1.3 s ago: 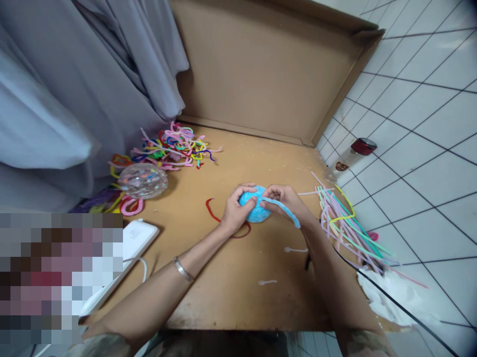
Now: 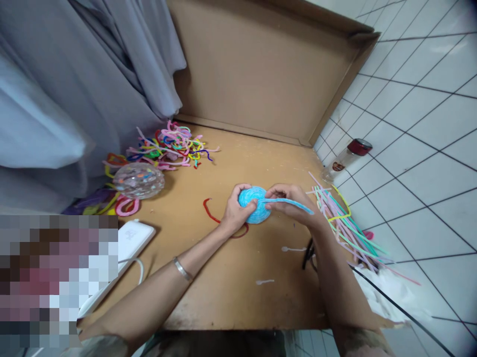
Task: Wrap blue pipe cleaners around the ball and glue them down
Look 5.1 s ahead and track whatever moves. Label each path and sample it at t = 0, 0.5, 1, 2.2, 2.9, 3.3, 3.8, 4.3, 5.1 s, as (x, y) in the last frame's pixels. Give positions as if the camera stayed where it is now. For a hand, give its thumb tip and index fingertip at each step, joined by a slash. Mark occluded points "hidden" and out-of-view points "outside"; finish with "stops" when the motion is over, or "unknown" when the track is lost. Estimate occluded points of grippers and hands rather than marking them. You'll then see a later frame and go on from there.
blue pipe cleaner: (289, 201) (289, 189) (290, 189) (290, 185) (291, 184) (292, 183) (288, 179) (268, 170) (236, 157)
left hand: (255, 201)/(250, 189) (256, 200)/(249, 189) (257, 201)/(250, 189) (264, 214)/(259, 201) (266, 216)/(260, 197) (265, 215)/(261, 198) (265, 215)/(262, 198) (266, 213)/(263, 199) (256, 203)/(246, 186)
right hand: (265, 205)/(266, 202) (263, 199)/(263, 201) (265, 201)/(262, 204) (265, 202)/(266, 202) (264, 200)/(266, 200) (266, 200)/(266, 201) (266, 200)/(266, 200) (264, 198)/(268, 199) (283, 188)/(292, 197)

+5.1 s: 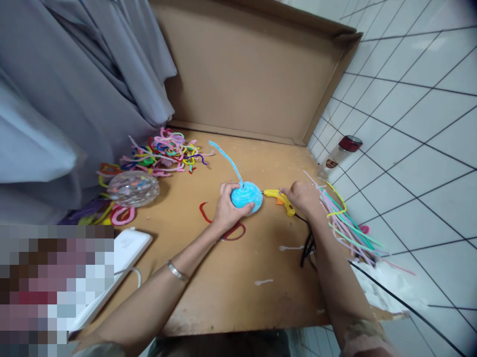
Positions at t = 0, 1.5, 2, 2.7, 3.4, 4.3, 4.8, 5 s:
blue pipe cleaner: (229, 160) (249, 159) (251, 159) (255, 160) stops
yellow hot glue gun: (280, 198) (272, 174) stops
left hand: (252, 204)/(240, 188) (249, 210)/(244, 188) stops
right hand: (278, 188)/(287, 196) (278, 183)/(278, 179) (278, 183)/(278, 179) (281, 183)/(280, 180) stops

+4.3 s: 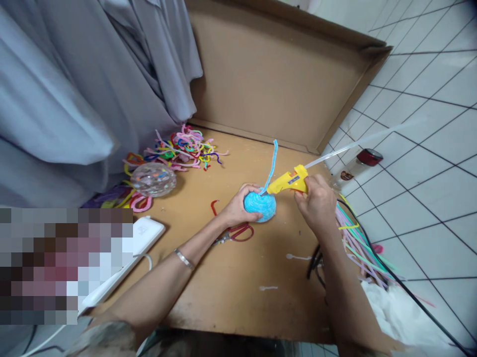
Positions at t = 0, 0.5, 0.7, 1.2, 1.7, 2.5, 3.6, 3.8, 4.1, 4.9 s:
blue pipe cleaner: (273, 168) (272, 166) (270, 166) (273, 166) (270, 165) (276, 171) (281, 176) (280, 177) (272, 179) (289, 200)
yellow hot glue gun: (291, 181) (290, 182) (289, 182) (296, 179) (289, 196) hidden hidden hidden (297, 202) (297, 202)
left hand: (261, 218)/(260, 194) (261, 217)/(260, 194) (261, 217)/(260, 194) (261, 217)/(259, 193) (261, 216)/(259, 193) (264, 221)/(267, 199) (264, 223)/(266, 195) (263, 214)/(262, 194) (258, 203)/(258, 194) (262, 206)/(256, 196)
right hand: (299, 191)/(298, 189) (298, 191)/(297, 189) (296, 191)/(296, 189) (296, 190)/(301, 189) (290, 200)/(295, 200) (268, 195)/(270, 199) (271, 200)/(278, 205) (269, 199)/(277, 206) (264, 202)/(270, 208) (269, 204)/(268, 206)

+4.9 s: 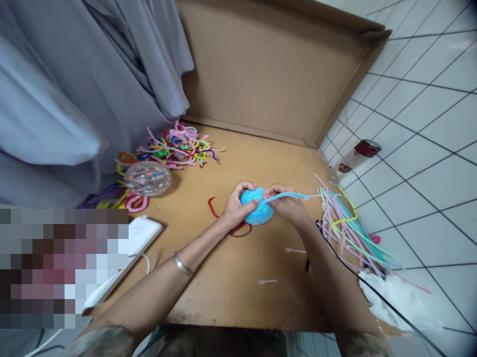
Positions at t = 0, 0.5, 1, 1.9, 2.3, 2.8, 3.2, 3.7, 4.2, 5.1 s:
blue pipe cleaner: (286, 194) (251, 194) (273, 192) (269, 174) (269, 175) (268, 178) (276, 180) (276, 195) (270, 201) (273, 176)

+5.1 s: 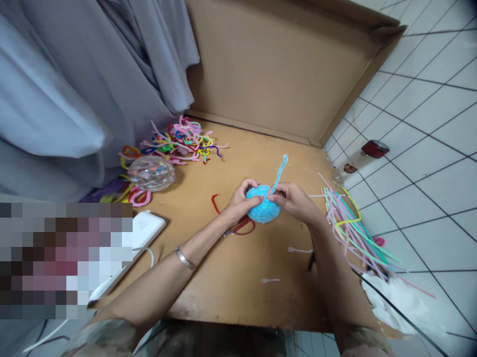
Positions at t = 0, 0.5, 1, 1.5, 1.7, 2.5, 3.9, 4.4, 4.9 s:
blue pipe cleaner: (279, 175) (280, 177) (281, 179) (286, 174) (278, 172) (274, 175) (261, 181) (255, 178) (269, 172)
right hand: (269, 198)/(271, 203) (270, 199)/(273, 202) (268, 200)/(272, 203) (269, 198)/(272, 198) (269, 197)/(275, 200) (274, 199)/(278, 200) (273, 199)/(268, 201) (270, 199)/(266, 199) (296, 196)/(304, 202)

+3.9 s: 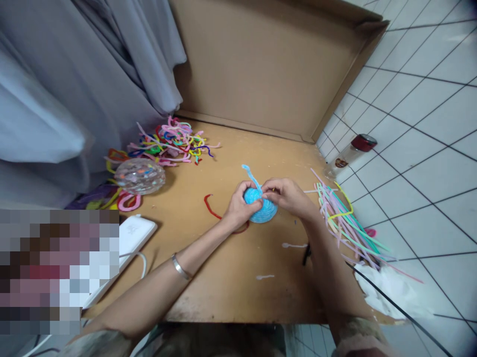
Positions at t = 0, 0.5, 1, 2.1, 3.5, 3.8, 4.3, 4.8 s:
blue pipe-cleaner-wrapped ball: (260, 204) (261, 203) (262, 204) (250, 197) (251, 189) stops
blue pipe cleaner: (253, 178) (247, 176) (260, 169) (240, 164) (252, 161) (256, 161) (262, 162) (263, 163)
red-handled scissors: (240, 228) (240, 228) (240, 228) (240, 228) (273, 199) stops
left hand: (261, 201)/(256, 189) (262, 200)/(256, 190) (263, 202)/(256, 187) (250, 193)/(242, 181) (251, 187)/(245, 172) (252, 188)/(244, 172) stops
right hand: (265, 196)/(260, 198) (262, 196)/(258, 197) (289, 192)/(298, 198) (291, 196)/(298, 194) (267, 202)/(271, 190) (266, 203)/(269, 192) (264, 203)/(267, 193) (262, 204)/(265, 196)

